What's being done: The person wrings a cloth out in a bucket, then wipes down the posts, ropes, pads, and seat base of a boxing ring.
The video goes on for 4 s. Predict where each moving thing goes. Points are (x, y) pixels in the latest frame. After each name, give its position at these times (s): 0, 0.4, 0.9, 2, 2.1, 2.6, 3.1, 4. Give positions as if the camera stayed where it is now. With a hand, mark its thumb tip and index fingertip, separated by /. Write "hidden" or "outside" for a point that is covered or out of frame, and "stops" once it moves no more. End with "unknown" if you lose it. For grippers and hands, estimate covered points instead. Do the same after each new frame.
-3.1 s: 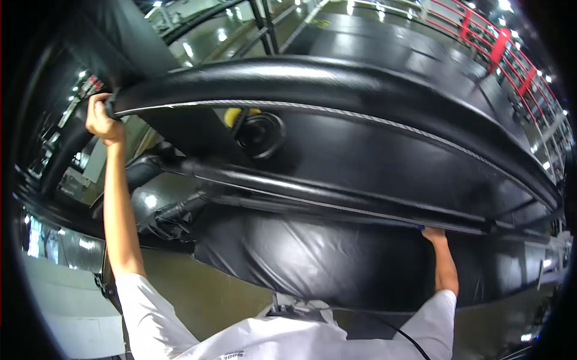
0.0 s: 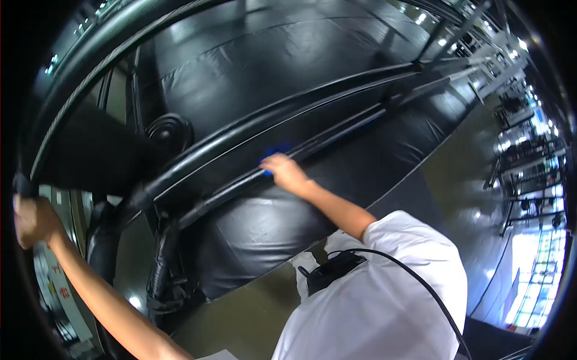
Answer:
blue cloth: (273, 157) (329, 125) (380, 114) (422, 178) (423, 176) (451, 140) (476, 80) outside
right hand: (276, 171)/(266, 165) (340, 129)/(339, 127) (383, 133)/(380, 122) (423, 182)/(420, 178) (426, 179)/(423, 175) (448, 153)/(445, 151) (462, 67)/(461, 61) unknown

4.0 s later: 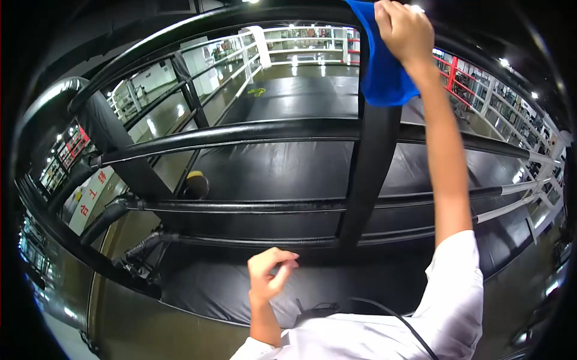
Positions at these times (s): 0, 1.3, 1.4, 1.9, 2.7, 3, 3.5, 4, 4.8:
blue cloth: (383, 67) (351, 207) (351, 215) (343, 230) (429, 245) (393, 250) (371, 226) (364, 250) (418, 240)
left hand: (286, 262)/(293, 258) (365, 175)/(368, 169) (353, 184)/(346, 170) (343, 188)/(340, 180) (357, 185)/(352, 188) (352, 184)/(349, 186) (325, 188)/(320, 181) (324, 193)/(324, 192) (357, 303)/(359, 301)
right hand: (376, 8)/(382, 12) (340, 203)/(342, 195) (341, 202)/(344, 195) (333, 232)/(336, 224) (422, 239)/(423, 239) (377, 243)/(381, 243) (358, 223)/(361, 217) (369, 258)/(372, 258) (423, 245)/(420, 243)

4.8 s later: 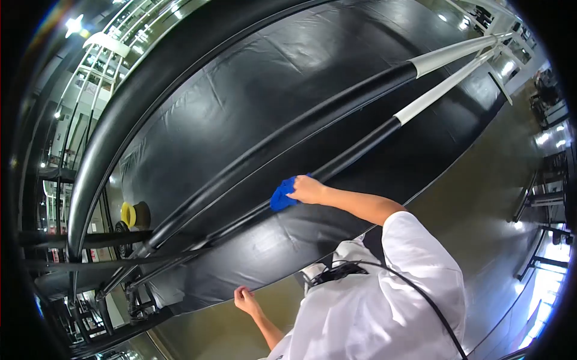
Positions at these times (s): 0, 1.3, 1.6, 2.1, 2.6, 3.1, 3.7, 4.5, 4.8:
blue cloth: (285, 194) (237, 216) (209, 252) (210, 241) (192, 215) (196, 202) (304, 136) (341, 116) (222, 191)
left hand: (243, 290)/(245, 287) (255, 273)/(250, 265) (221, 267)/(191, 272) (172, 255)/(166, 266) (185, 230)/(167, 220) (178, 223)/(170, 211) (269, 163)/(266, 142) (303, 142)/(298, 136) (190, 213)/(187, 207)
right hand: (294, 198)/(291, 196) (238, 221)/(235, 211) (214, 276)/(193, 249) (220, 231)/(213, 212) (199, 222)/(176, 213) (210, 190)/(202, 187) (344, 111)/(329, 104) (362, 110)/(342, 97) (242, 191)/(210, 183)

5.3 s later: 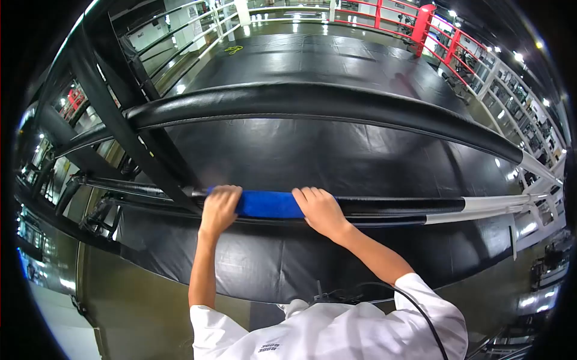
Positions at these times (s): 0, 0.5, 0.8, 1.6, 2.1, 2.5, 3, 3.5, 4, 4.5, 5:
blue cloth: (268, 204) (277, 234) (221, 255) (172, 177) (219, 128) (219, 127) (213, 116) (436, 144) (496, 160) (440, 141) (212, 107)
left hand: (233, 205)/(239, 190) (243, 241)/(243, 225) (194, 238)/(192, 220) (106, 160)/(96, 167) (196, 86)/(200, 72) (191, 130)/(180, 108) (180, 135)/(186, 100) (374, 138)/(390, 117) (487, 158)/(489, 151) (420, 136)/(423, 124) (186, 106)/(190, 92)
right hand: (306, 206)/(299, 196) (318, 224)/(315, 215) (283, 236)/(282, 209) (252, 146)/(251, 134) (236, 87)/(240, 63) (245, 152)/(260, 119) (254, 128)/(251, 102) (460, 148)/(461, 141) (497, 166)/(505, 152) (456, 149)/(454, 126) (263, 102)/(251, 89)

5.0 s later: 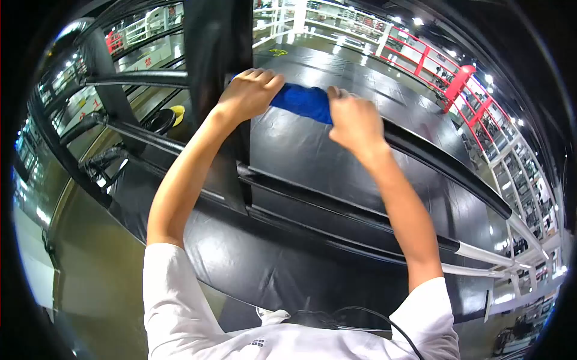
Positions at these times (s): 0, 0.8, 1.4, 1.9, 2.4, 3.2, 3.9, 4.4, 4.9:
blue cloth: (302, 101) (399, 76) outside outside outside outside (533, 115) (543, 158) (545, 145)
left hand: (267, 89)/(277, 78) (318, 40)/(307, 23) unknown
right hand: (343, 116)/(338, 101) (433, 86)/(432, 74) unknown

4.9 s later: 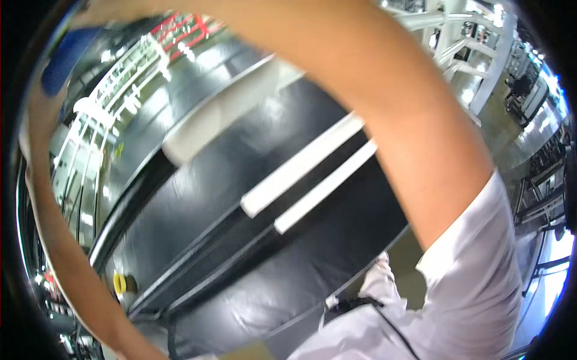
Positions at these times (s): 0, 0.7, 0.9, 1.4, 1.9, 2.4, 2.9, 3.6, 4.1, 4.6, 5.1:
blue cloth: (68, 56) outside outside (339, 65) (191, 187) (213, 168) (389, 42) (431, 38) (359, 194) (283, 185) (339, 153)
left hand: (64, 76)/(53, 71) outside outside (324, 76)/(314, 71) (203, 200)/(179, 178) (204, 208)/(199, 168) (374, 53)/(369, 31) (424, 45)/(421, 33) (325, 219)/(320, 215) (282, 197)/(265, 183) (325, 175)/(322, 152)

